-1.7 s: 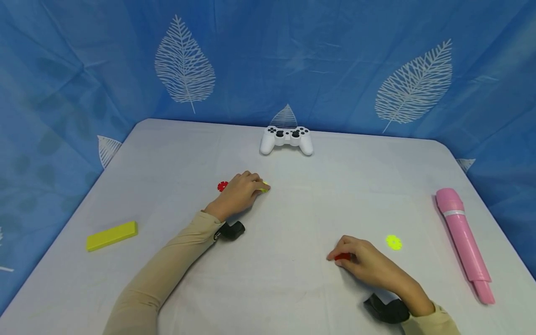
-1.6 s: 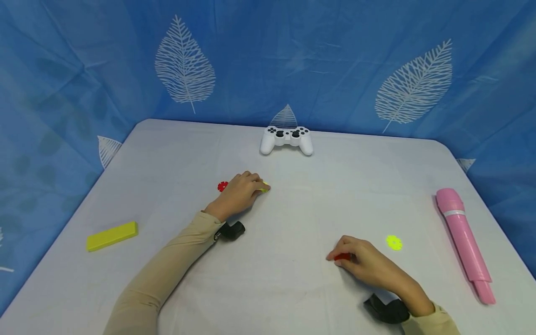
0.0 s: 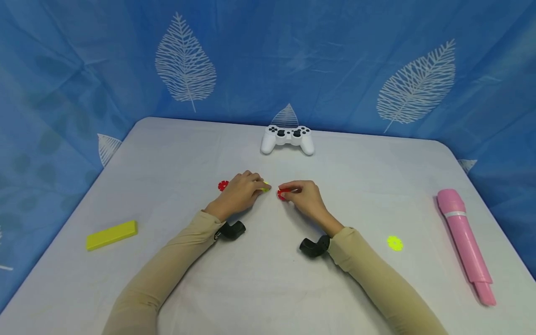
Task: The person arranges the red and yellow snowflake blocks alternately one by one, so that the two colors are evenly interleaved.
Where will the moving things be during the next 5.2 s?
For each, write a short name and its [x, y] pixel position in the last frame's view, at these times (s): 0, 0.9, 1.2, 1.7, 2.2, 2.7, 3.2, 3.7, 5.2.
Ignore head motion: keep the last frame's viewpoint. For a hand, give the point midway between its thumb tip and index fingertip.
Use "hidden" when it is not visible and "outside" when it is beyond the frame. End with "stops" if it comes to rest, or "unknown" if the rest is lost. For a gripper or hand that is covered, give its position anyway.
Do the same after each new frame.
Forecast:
red snowflake block: [283, 195] [275, 185] stops
left hand: [267, 190] [266, 190] [266, 189] [266, 189] [266, 188] [274, 188] [282, 188] stops
right hand: [283, 192] [274, 182] [275, 183] [274, 183] [284, 185] [314, 214] [340, 239] [364, 268] [399, 244]

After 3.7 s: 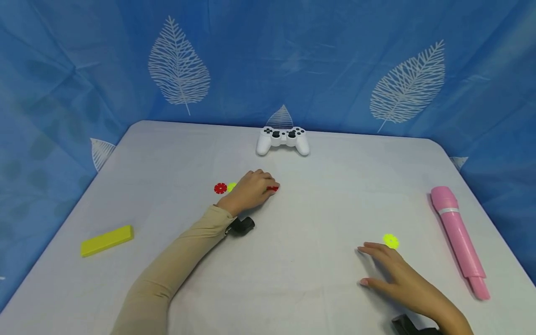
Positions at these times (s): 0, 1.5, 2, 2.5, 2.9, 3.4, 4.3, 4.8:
yellow snowflake block: [391, 241] [391, 240] [389, 241] [385, 242] [364, 243] [330, 222] [286, 184] [284, 185]
right hand: [360, 266] [394, 242] [394, 243] [382, 239] [361, 240] [328, 222] [287, 182] [285, 185]

